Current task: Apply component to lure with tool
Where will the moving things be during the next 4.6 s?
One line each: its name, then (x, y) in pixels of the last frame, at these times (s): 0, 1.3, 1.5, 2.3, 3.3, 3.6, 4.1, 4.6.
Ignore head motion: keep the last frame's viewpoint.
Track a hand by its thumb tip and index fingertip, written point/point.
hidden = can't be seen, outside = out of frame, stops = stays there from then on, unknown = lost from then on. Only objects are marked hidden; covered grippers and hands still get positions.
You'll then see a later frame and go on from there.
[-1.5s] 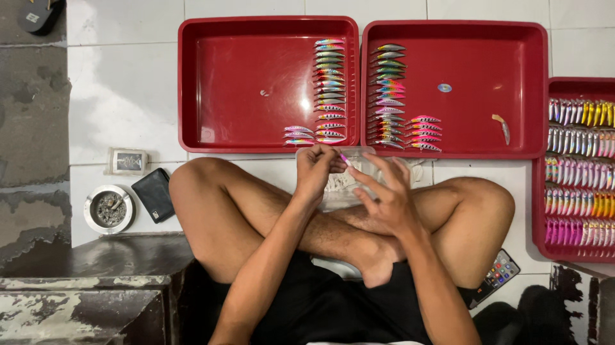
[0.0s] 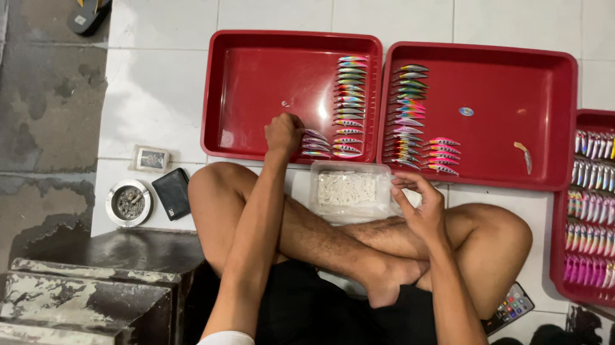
pink striped fishing lure: (347, 153) (347, 153) (344, 153) (350, 190) (339, 198) stops
left hand: (300, 131)/(301, 129) (312, 125)/(317, 121) (319, 130)/(326, 126) (346, 179)/(346, 177) stops
right hand: (393, 188)/(397, 175) (344, 156)/(336, 147) (349, 152)/(338, 142) (345, 192)/(345, 186) (347, 234)/(336, 201) (353, 241)/(341, 206) (351, 201)/(351, 200) (346, 222)/(333, 191)

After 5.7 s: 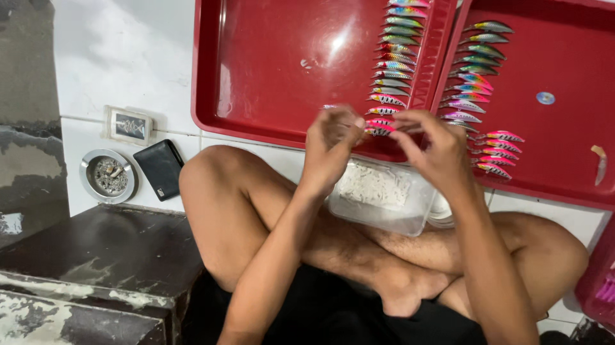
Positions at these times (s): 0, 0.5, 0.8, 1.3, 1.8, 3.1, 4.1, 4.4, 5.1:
pink striped fishing lure: (381, 126) (373, 142) stops
pink striped fishing lure: (379, 132) (379, 132) (379, 132) (379, 132) (375, 130) (369, 123) (376, 131) stops
left hand: (366, 118)/(356, 113) (362, 116)/(349, 110) (360, 115)/(351, 111) (362, 116)/(354, 112) (364, 118)/(355, 114) (345, 115)/(349, 109) (352, 118)/(357, 113) stops
right hand: (392, 131)/(392, 115) (385, 146)/(384, 137) (391, 144)/(387, 134) (389, 143)/(386, 133) (393, 132)/(387, 126) (397, 136)/(390, 134) (386, 143)/(391, 140) (388, 143)/(392, 142) (391, 145)/(390, 139)

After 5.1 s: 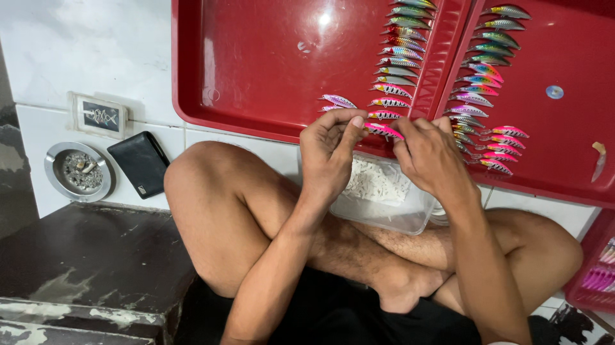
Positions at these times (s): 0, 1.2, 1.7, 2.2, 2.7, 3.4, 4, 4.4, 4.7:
pink striped fishing lure: (384, 130) (376, 119) (377, 116) (378, 116) (400, 148) (400, 234) (406, 236) (401, 258) (397, 235)
left hand: (361, 117)/(367, 111) (348, 111)/(352, 105) (345, 109)/(350, 101) (349, 109)/(352, 102) (374, 126)/(365, 113) (391, 187)/(389, 173) (397, 187)/(399, 175) (400, 201)/(403, 189) (392, 183)/(394, 169)
right hand: (396, 141)/(395, 135) (388, 207)/(385, 185) (395, 139)/(385, 135) (389, 138)/(385, 128) (425, 133)/(412, 115) (385, 237)/(395, 223) (398, 254)/(397, 200) (398, 269)/(385, 214) (429, 285)/(389, 242)

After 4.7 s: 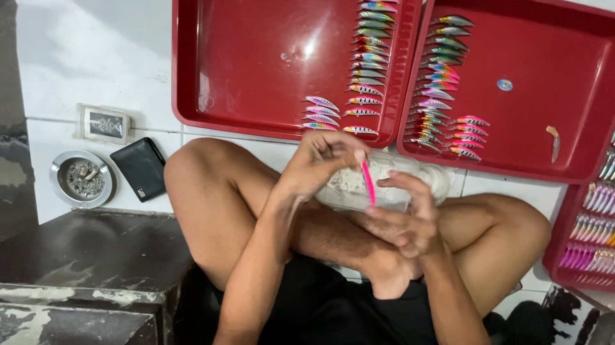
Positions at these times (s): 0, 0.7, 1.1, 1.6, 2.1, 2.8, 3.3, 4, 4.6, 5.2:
pink striped fishing lure: (368, 182) (357, 118) stops
pink striped fishing lure: (362, 112) (362, 112) (362, 112) (362, 112) (362, 112) (362, 112) (357, 112) (364, 128) (380, 191) (373, 202)
left hand: (368, 157)/(369, 146) (334, 104)/(327, 97) (339, 105)/(333, 102) (340, 104)/(333, 102) (341, 105)/(335, 104) (343, 107)/(336, 105) (344, 107)/(337, 104) (349, 120)/(349, 114) (378, 169)/(379, 162) (379, 174)/(381, 165)
right hand: (406, 239)/(371, 212) (372, 122)/(366, 114) (371, 124)/(367, 115) (369, 124)/(368, 118) (364, 131)/(367, 123) (367, 122)/(366, 117) (368, 111)/(368, 107) (376, 131)/(380, 124) (375, 205)/(382, 196) (379, 192)/(383, 193)

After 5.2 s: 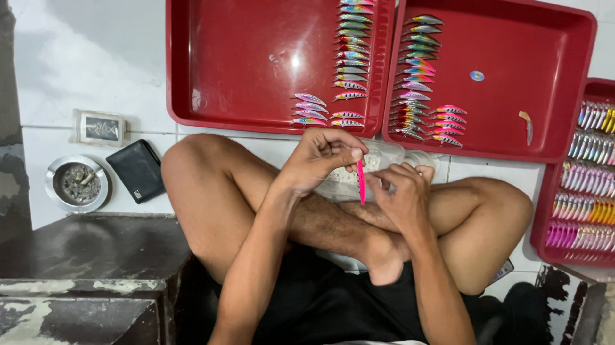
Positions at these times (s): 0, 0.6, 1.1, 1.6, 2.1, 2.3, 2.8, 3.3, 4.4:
pink striped fishing lure: (361, 182) (357, 176) (358, 182) (355, 174) (350, 99) (346, 103) (347, 107) stops
pink striped fishing lure: (351, 96) (351, 96) (351, 96) (351, 96) (351, 96) (351, 96) (351, 96) (346, 95) (371, 167)
left hand: (365, 153)/(366, 147) (360, 150)/(362, 143) (364, 154)/(366, 149) (359, 152)/(360, 145) (329, 97)/(321, 88) (324, 91)/(318, 87) (327, 92)/(324, 91) (327, 91)/(325, 90) (365, 146)/(363, 140)
right hand: (368, 177)/(371, 178) (370, 182)/(368, 171) (366, 216)/(353, 166) (371, 239)/(346, 197) (358, 100)/(357, 86) (361, 108)/(357, 93) (357, 109)/(352, 98) (358, 95)/(354, 87) (372, 173)/(379, 160)

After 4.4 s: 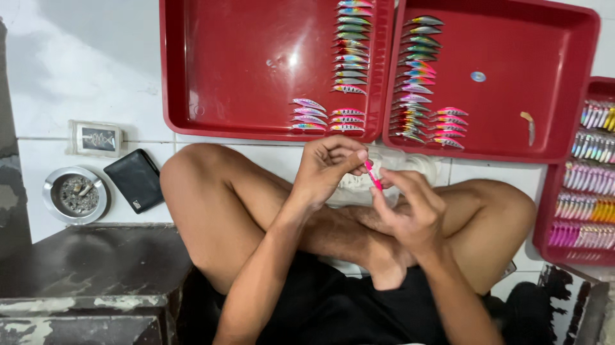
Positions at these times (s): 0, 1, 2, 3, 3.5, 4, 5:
pink striped fishing lure: (373, 175) (365, 192) (355, 193) (363, 146) (363, 133) (344, 99) (342, 102)
left hand: (367, 154)/(365, 147) (373, 165)/(373, 158) (371, 169)/(372, 165) (348, 127)/(347, 118) (339, 121)/(337, 116) (306, 103)/(307, 98) (305, 100)/(310, 103)
right hand: (375, 183)/(381, 170) (375, 228)/(382, 181) (363, 248)/(344, 212) (373, 153)/(392, 136) (378, 129)/(393, 122) (361, 97)/(364, 88) (357, 105)/(351, 94)

